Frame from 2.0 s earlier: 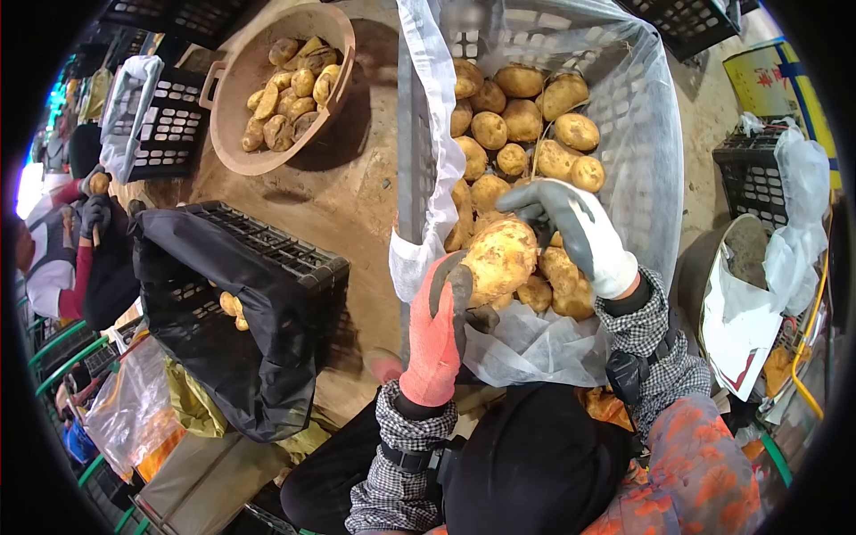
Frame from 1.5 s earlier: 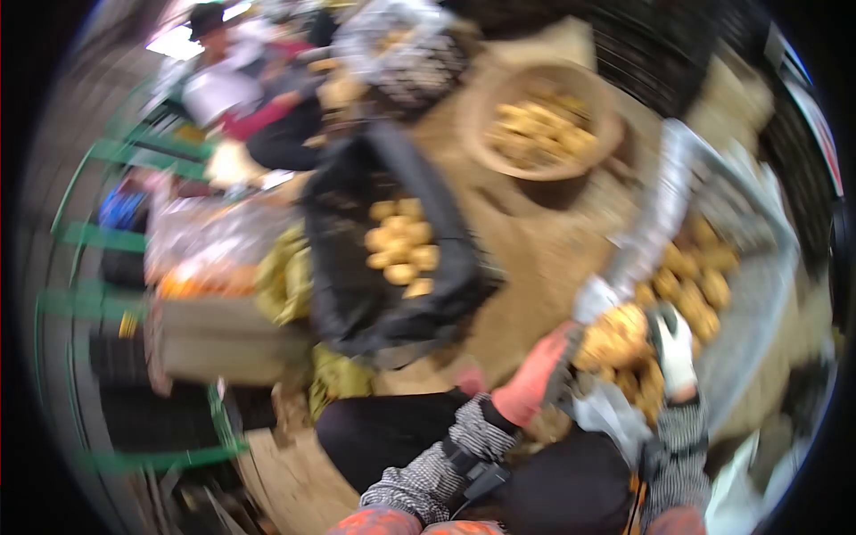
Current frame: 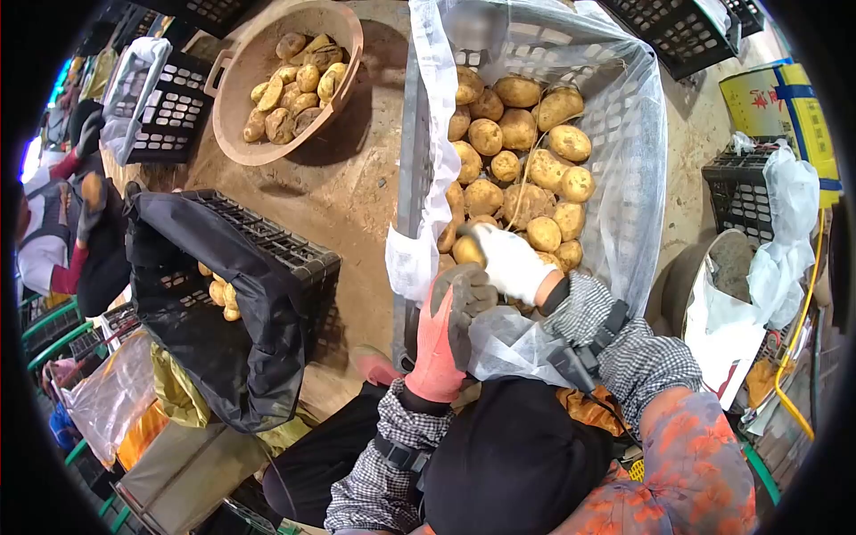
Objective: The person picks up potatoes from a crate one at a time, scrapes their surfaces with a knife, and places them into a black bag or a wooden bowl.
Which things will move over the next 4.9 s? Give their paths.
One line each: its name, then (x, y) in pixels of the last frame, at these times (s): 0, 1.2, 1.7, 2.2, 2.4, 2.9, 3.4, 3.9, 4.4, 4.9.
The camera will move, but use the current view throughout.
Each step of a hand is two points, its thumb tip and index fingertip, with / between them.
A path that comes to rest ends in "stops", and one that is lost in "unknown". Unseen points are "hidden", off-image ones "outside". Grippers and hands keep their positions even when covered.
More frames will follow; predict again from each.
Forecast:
large dirt-patched potato: hidden (471, 264) (473, 278) (466, 295) (489, 302) (473, 288) (486, 301) (472, 290) (477, 276) (475, 273)
left hand: (474, 298)/(477, 280) (243, 344)/(253, 289) (453, 274)/(471, 243) (462, 299)/(474, 265) (500, 339)/(479, 273) (501, 313)/(458, 256) (504, 329)/(469, 270) (500, 315)/(455, 262) (483, 301)/(454, 252) (491, 300)/(446, 248)
right hand: (470, 271)/(471, 230) (482, 278)/(467, 246) (496, 304)/(467, 240) (480, 288)/(475, 262) (487, 260)/(475, 234) (478, 305)/(477, 260) (485, 265)/(474, 239) (482, 294)/(480, 255) (474, 307)/(469, 242) (494, 256)/(476, 233)

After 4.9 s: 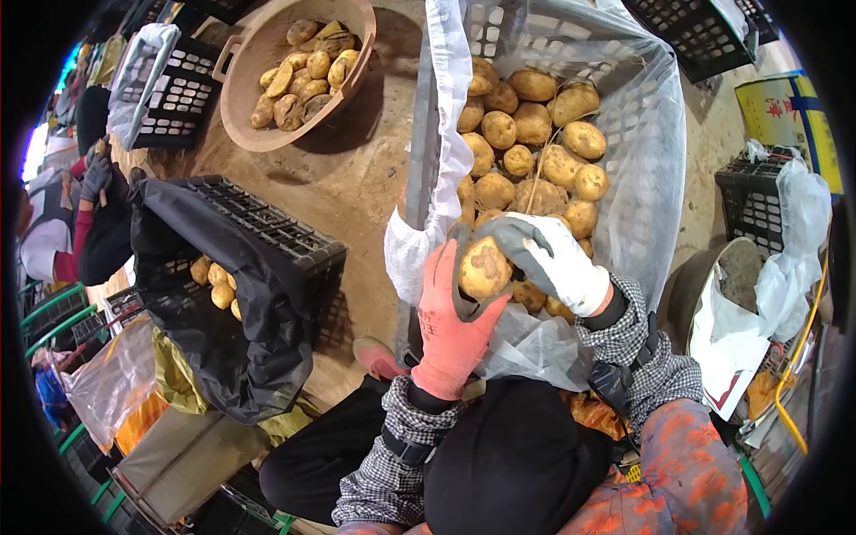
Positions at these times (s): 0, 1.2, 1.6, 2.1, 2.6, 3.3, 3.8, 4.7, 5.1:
large dirt-patched potato: (484, 269) (511, 500) outside outside outside (552, 386) (600, 370) (591, 385) (600, 367)
wooden-handled knife: hidden (614, 314) (715, 322) hidden (714, 449) (650, 375) (657, 359) (709, 391) (659, 410)
left hand: (500, 297)/(456, 242) (422, 531)/(549, 468) outside outside outside/(662, 529) (575, 442)/(512, 282) (613, 424)/(595, 277) (602, 441)/(571, 276) (566, 369)/(607, 281)
right hand: (505, 253)/(487, 227) (624, 328)/(632, 315) (738, 328)/(736, 316) unknown

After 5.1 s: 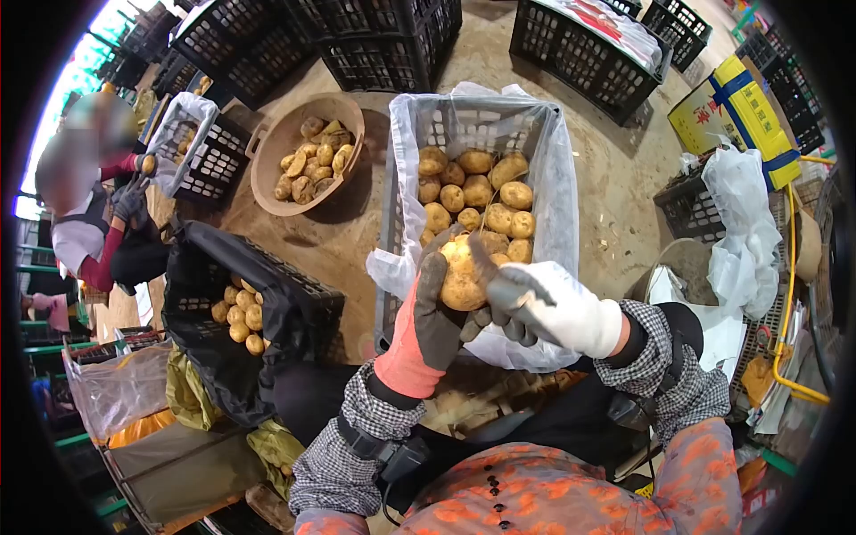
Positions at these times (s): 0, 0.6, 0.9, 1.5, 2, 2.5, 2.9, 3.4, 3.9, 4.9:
large dirt-patched potato: (463, 273) (455, 269) (446, 266) (442, 266) (447, 274) (448, 283) (451, 271) (451, 275) (442, 270) (433, 267)
wooden-handled knife: (503, 288) (487, 314) (488, 300) (483, 283) (487, 285) (485, 293) (499, 282) (498, 284) (492, 278) (480, 291)
left hand: (424, 252)/(463, 235) (417, 255)/(447, 240) (409, 256)/(449, 241) (426, 260)/(450, 238) (418, 260)/(444, 232) (424, 260)/(456, 247) (470, 313)/(433, 229) (478, 314)/(438, 233) (459, 304)/(428, 233) (408, 266)/(440, 245)
right hand: (496, 302)/(495, 310) (495, 317)/(484, 313) (490, 318)/(480, 312) (479, 303)/(480, 303) (476, 294)/(489, 319) (478, 331)/(484, 313) (484, 332)/(485, 297) (478, 316)/(484, 285) (481, 308)/(482, 288) (468, 335)/(469, 278)

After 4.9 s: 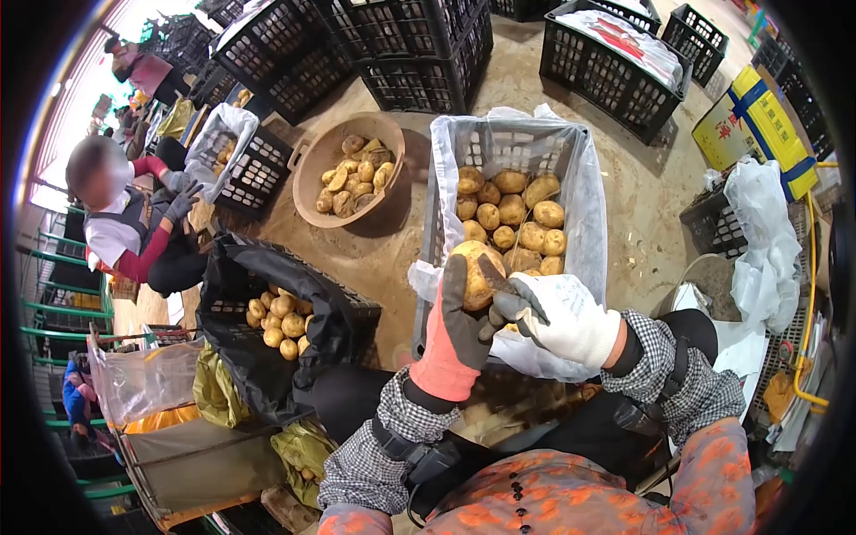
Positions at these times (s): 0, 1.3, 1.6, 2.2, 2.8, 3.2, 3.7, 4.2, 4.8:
large dirt-patched potato: (475, 274) (465, 262) (472, 260) (473, 259) (482, 282) (495, 284) (482, 287) (482, 285) (489, 302)
wooden-handled knife: (516, 297) (536, 295) (528, 296) (535, 296) (527, 298) (555, 286) (526, 295) (538, 301) (515, 328)
left hand: (453, 272)/(481, 255) (453, 271)/(472, 247) (467, 273)/(495, 247) (460, 272)/(498, 254) (485, 306)/(465, 245) (511, 320)/(487, 242) (496, 314)/(474, 253) (496, 318)/(462, 247) (493, 324)/(465, 249)
right hand: (504, 337)/(507, 285) (518, 279)/(518, 311) (510, 283)/(510, 312) (520, 267)/(512, 304) (513, 295)/(517, 324) (537, 257)/(530, 291) (518, 342)/(513, 305) (519, 285)/(525, 320) (505, 350)/(526, 337)

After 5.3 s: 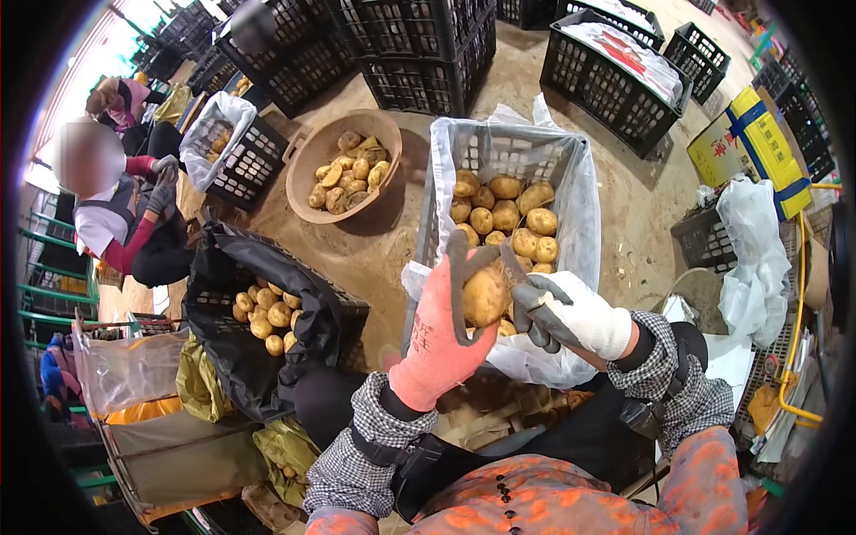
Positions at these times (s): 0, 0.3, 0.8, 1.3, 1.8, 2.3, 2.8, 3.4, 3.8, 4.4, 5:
large dirt-patched potato: (484, 294) (492, 298) (315, 309) hidden hidden hidden hidden hidden hidden hidden hidden
wooden-handled knife: (538, 301) (517, 346) (531, 320) (681, 217) (658, 210) (534, 254) (530, 256) (510, 286) (632, 220) (676, 202) (682, 215)
large smooth yellow potato: hidden hidden hidden (492, 304) (516, 285) (495, 282) (487, 281) (464, 280) (284, 295) hidden hidden
round golden potato: hidden hidden hidden hidden hidden hidden hidden hidden hidden (517, 290) (337, 302)
left hand: (483, 314)/(459, 243) (505, 328)/(484, 254) (309, 305)/(319, 294) (511, 306)/(509, 284) (511, 285)/(515, 261) (484, 289)/(490, 247) (465, 269)/(467, 243) (418, 258)/(472, 247) (304, 282)/(285, 277) (524, 303)/(515, 279) (307, 320)/(335, 283)
right hand: (519, 290)/(525, 325) (522, 358)/(517, 365) (516, 315)/(510, 322) (688, 211)/(666, 179) (664, 215)/(638, 195) (533, 260)/(521, 254) (525, 262)/(514, 257) (525, 296)/(516, 312) (643, 203)/(611, 219) (690, 184)/(653, 199) (704, 189)/(658, 196)

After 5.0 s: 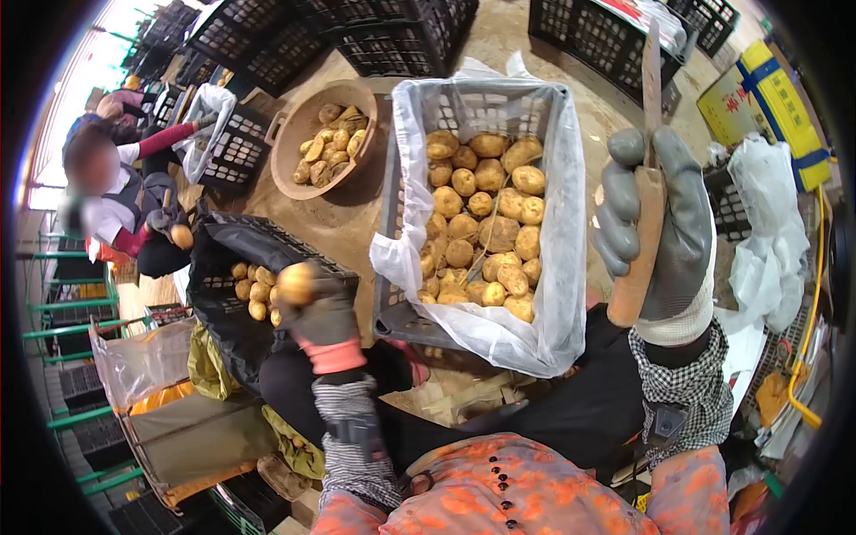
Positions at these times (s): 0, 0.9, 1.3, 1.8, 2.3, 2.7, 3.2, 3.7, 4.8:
wooden-handled knife: (650, 181) (577, 169) (461, 217) (505, 245) (521, 176) (564, 188) (601, 141) (601, 138) (422, 252)
large oblong potato: hidden (460, 255) (399, 240) (417, 274) (83, 376) hidden hidden hidden hidden
small oval yellow potato: hidden hidden hidden hidden hidden hidden (506, 266) (484, 252) (388, 248)
left hand: (270, 303)/(293, 265) (433, 242)/(456, 222) (352, 254)/(393, 214) (410, 295)/(430, 261) (94, 384)/(91, 363) (364, 288)/(377, 266) (512, 293)/(503, 256) (479, 238)/(492, 231) (410, 275)/(383, 214)
right hand: (684, 143)/(612, 154) (581, 156)/(545, 168) (442, 227)/(448, 213) (474, 200)/(465, 195) (512, 161)/(488, 151) (562, 155)/(529, 138) (599, 104)/(555, 113) (597, 117)/(561, 120) (427, 277)/(429, 268)

